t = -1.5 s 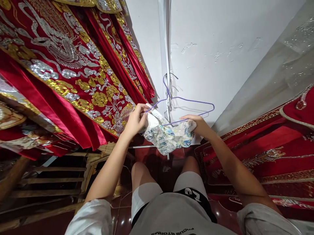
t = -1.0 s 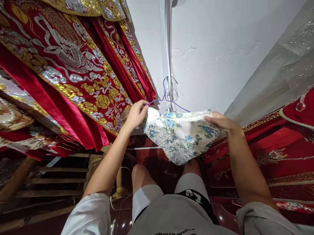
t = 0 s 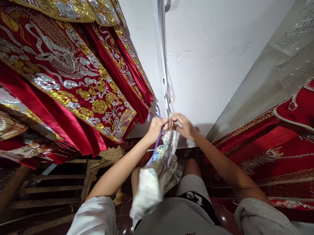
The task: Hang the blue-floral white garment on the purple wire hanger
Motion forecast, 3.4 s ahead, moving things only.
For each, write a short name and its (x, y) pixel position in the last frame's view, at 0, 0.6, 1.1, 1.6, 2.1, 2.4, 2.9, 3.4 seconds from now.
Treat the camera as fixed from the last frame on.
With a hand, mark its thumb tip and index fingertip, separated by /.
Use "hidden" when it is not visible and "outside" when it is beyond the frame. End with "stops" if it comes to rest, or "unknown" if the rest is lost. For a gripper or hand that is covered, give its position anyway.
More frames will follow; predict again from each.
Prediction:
blue-floral white garment: (161, 163) (163, 132) (168, 133) (166, 130) (171, 125) (173, 124) (171, 122) (170, 127)
purple wire hanger: (161, 131) (170, 99) (165, 108) (167, 103) stops
left hand: (168, 117)/(162, 131) (141, 116)/(143, 115) (136, 113)/(133, 110) (158, 121)/(159, 120) (165, 125)/(164, 127) (166, 127)/(166, 127) (171, 142)/(165, 142) (166, 100)/(156, 104)
right hand: (172, 127)/(169, 121) (191, 101)/(191, 106) (186, 112)/(185, 115) (178, 127)/(174, 114) (166, 140)/(163, 141) (171, 143)/(169, 143) (170, 144)/(171, 144) (170, 142)/(172, 145)

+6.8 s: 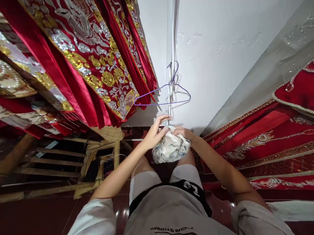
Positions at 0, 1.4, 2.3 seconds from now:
blue-floral white garment: (171, 148) (167, 126) (179, 125)
purple wire hanger: (168, 94) (179, 93) (177, 92)
left hand: (169, 130)/(172, 123) (145, 95)/(145, 95) (148, 94)/(151, 97)
right hand: (170, 135)/(169, 134) (189, 113)/(190, 115) (206, 114)/(211, 101)

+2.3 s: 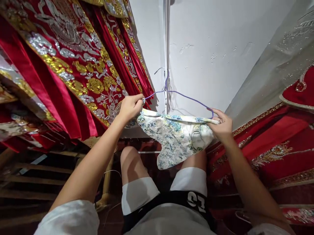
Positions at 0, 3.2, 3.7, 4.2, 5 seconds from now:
blue-floral white garment: (176, 136) (167, 132) (168, 127) (170, 127) (165, 130)
purple wire hanger: (173, 101) (156, 112) stops
left hand: (141, 103)/(145, 106) (153, 150)/(149, 148) (169, 156)/(170, 157) (169, 156)/(170, 156) (167, 155)/(168, 156)
right hand: (205, 123)/(210, 109) (170, 148)/(175, 159) unknown

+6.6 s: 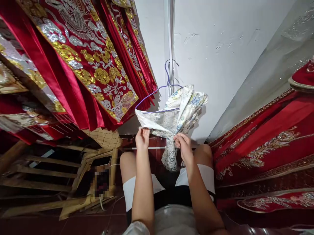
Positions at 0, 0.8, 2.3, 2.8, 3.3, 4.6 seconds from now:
blue-floral white garment: (174, 120) (172, 142) (169, 129) (180, 123) (171, 122) (168, 124)
purple wire hanger: (166, 95) (166, 95) (174, 94) (169, 88) (169, 89) (182, 86)
left hand: (141, 127)/(142, 127) (172, 131)/(174, 129) (148, 101)/(152, 103) (139, 98)/(139, 97) (132, 104)/(134, 105) (145, 111)/(153, 113)
right hand: (175, 136)/(175, 140) (171, 133)/(165, 133) (188, 109)/(194, 95) unknown

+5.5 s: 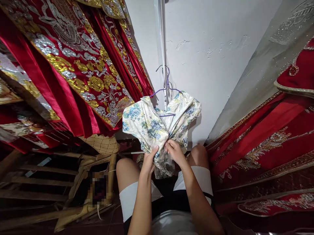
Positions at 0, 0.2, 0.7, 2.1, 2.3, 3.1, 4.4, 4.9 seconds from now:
blue-floral white garment: (162, 127) (164, 127) (167, 121) (164, 121) (172, 126) (168, 142) (174, 131) (178, 130)
left hand: (159, 146)/(156, 139) (161, 147)/(160, 141) (169, 147)/(169, 145) unknown
right hand: (165, 143)/(166, 149) (167, 145)/(168, 148) (167, 143)/(168, 150) (172, 133)/(173, 139) (176, 139)/(176, 145) (173, 116)/(172, 114) (198, 110)/(206, 99) unknown

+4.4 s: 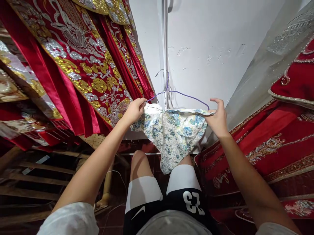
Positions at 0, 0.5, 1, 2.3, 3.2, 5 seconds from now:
blue-floral white garment: (173, 133) (176, 132) (190, 142) (169, 130) (169, 122) (169, 129)
purple wire hanger: (172, 100) (168, 96) (176, 105) (165, 101) stops
left hand: (145, 106)/(148, 103) (141, 104)/(142, 104) (149, 107)/(150, 102) (165, 89)/(165, 94) (168, 146)/(168, 144) (162, 101)/(163, 103)

